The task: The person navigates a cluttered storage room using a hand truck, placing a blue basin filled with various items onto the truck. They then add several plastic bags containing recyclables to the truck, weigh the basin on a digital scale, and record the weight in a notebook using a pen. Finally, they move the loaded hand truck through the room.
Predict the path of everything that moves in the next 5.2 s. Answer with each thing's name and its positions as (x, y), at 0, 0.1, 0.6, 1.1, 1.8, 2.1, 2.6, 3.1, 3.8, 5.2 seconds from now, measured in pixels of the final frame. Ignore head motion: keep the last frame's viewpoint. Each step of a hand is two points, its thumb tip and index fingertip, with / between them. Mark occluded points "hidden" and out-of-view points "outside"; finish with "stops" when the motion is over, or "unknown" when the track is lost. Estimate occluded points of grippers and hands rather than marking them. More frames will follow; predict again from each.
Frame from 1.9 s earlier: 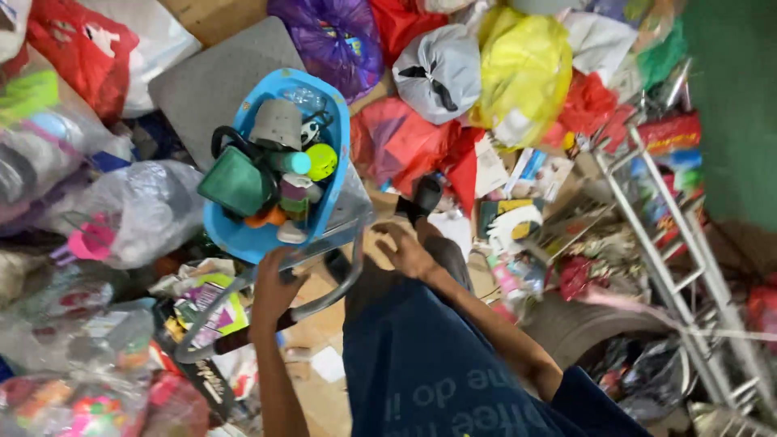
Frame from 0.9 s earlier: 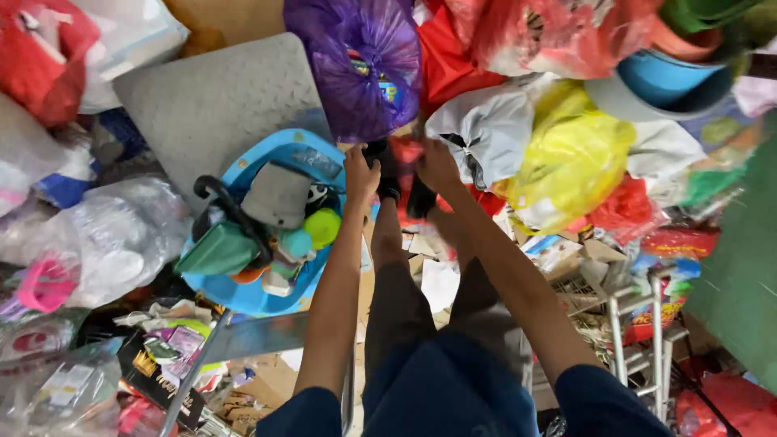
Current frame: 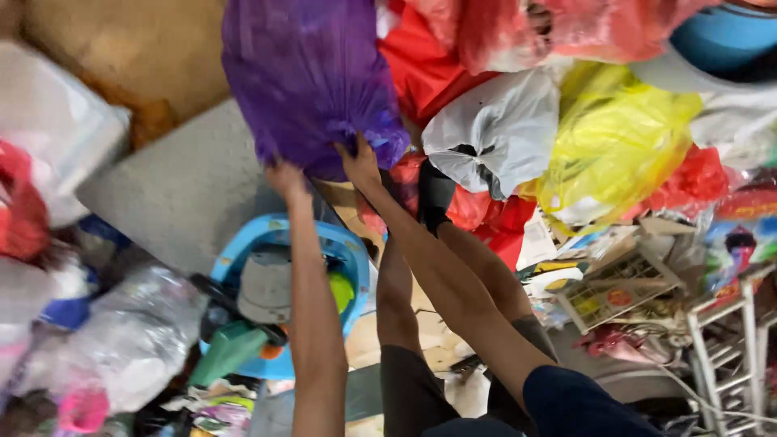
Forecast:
gray metal platform hand truck: (188, 194) (188, 194) (188, 194) (188, 194) (188, 194) (188, 194) (188, 194) (188, 194) (175, 407) outside
purple plastic bag: (310, 85) (313, 85) (349, 112) (388, 119) outside outside outside stops
left hand: (286, 152)/(287, 150) (287, 165)/(281, 154) (331, 185)/(330, 171) (314, 191)/(318, 185) unknown
right hand: (340, 144)/(361, 130) (342, 148)/(363, 135) (384, 183)/(399, 170) (417, 205)/(422, 198) unknown

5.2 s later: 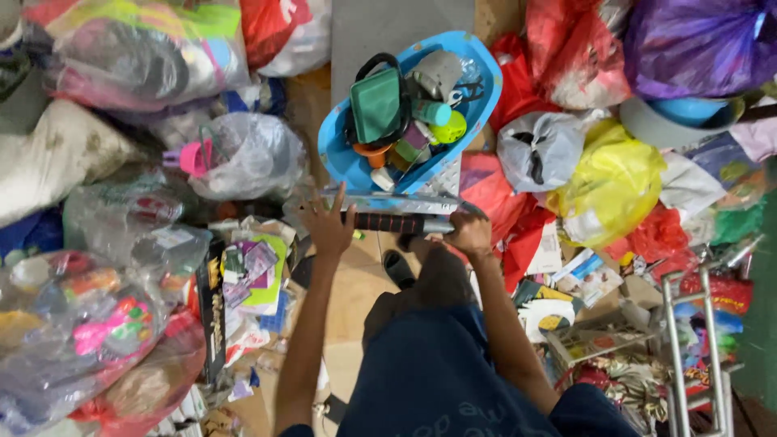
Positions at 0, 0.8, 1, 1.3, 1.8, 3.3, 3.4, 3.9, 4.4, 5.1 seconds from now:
gray metal platform hand truck: (382, 27) (402, 17) (396, 4) outside outside outside outside outside stops
blue basin filled with plastic items: (409, 113) (409, 113) (409, 113) (409, 113) (409, 113) (409, 113) (409, 113) (409, 113) outside outside
left hand: (350, 202)/(327, 183) (355, 195)/(346, 195) (342, 174)/(333, 173) (344, 108)/(333, 110) outside outside outside outside outside outside
right hand: (437, 232)/(455, 223) (450, 228)/(458, 222) (436, 213)/(444, 207) (441, 151)/(446, 143) (498, 19)/(506, 15) outside outside outside outside outside

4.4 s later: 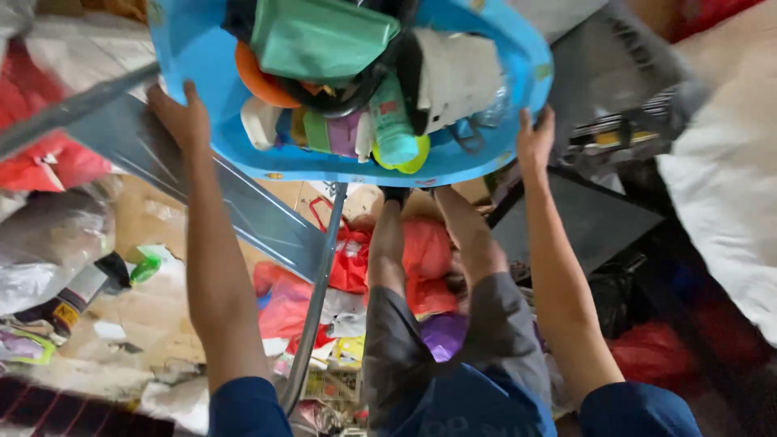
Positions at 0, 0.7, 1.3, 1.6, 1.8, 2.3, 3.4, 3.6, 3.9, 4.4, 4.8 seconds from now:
blue basin filled with plastic items: (352, 85) (436, 113) (535, 247) (598, 281) (613, 276) (635, 288) (625, 294) stops
left hand: (191, 79)/(163, 76) (156, 29)/(174, 5) (530, 23)/(499, 31) (733, 143)/(677, 120) outside/(728, 127) (747, 159)/(757, 120) (621, 236)/(641, 212) (605, 270)/(622, 255) (588, 327)/(599, 318) (569, 404)/(585, 396) (508, 422)/(521, 414)
right hand: (523, 111)/(543, 102) (615, 206)/(600, 216) (530, 355)/(517, 345) (520, 366)/(504, 353) (525, 350)/(514, 333) (532, 353)/(524, 350) (482, 332)/(476, 331) (499, 358)/(496, 356) (506, 389)/(504, 385) outside/(575, 436) (624, 422)/(632, 413)

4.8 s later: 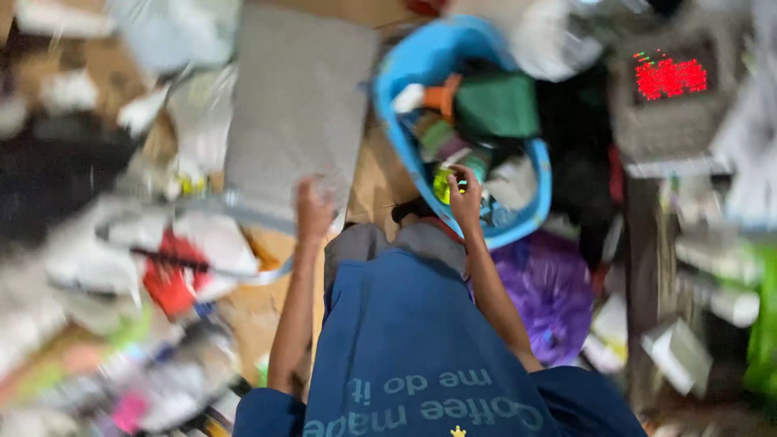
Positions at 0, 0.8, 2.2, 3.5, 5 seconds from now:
gray metal platform hand truck: (297, 109) (290, 157) (318, 251) (307, 268) (307, 268)
white plastic bag with yellow-labeled cardboard: (203, 119) (203, 119) (203, 119) (212, 174) hidden
left hand: (329, 194)/(322, 180) (226, 282)/(227, 290) (289, 373)/(281, 408) (259, 173)/(266, 169) unknown
right hand: (452, 176)/(453, 169) (315, 303)/(299, 282) (337, 149)/(333, 142) (243, 135)/(244, 132) outside

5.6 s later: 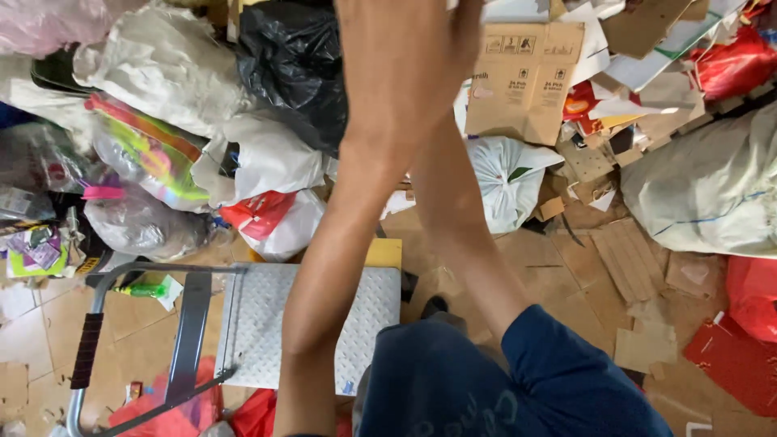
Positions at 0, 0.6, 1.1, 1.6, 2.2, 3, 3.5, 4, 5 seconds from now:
white plastic bag with yellow-labeled cardboard: hidden hidden hidden (344, 237) (322, 204) (306, 214) (259, 134) hidden hidden
right hand: (419, 111)/(419, 78) (401, 47)/(383, 25) (435, 181)/(432, 164) (435, 282)/(440, 271) (363, 240)/(365, 226) (337, 229)/(352, 232) (286, 101)/(303, 114) unknown

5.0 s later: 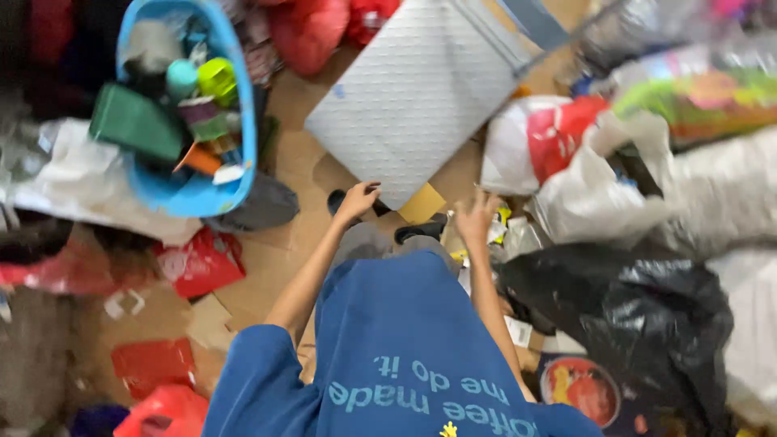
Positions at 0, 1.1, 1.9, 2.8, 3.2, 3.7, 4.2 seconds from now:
left hand: (380, 193)/(379, 184) (243, 167)/(242, 164) (123, 111)/(112, 107) outside outside outside outside
right hand: (460, 205)/(482, 185) (260, 130)/(248, 102) (128, 82)/(98, 55) outside outside outside outside

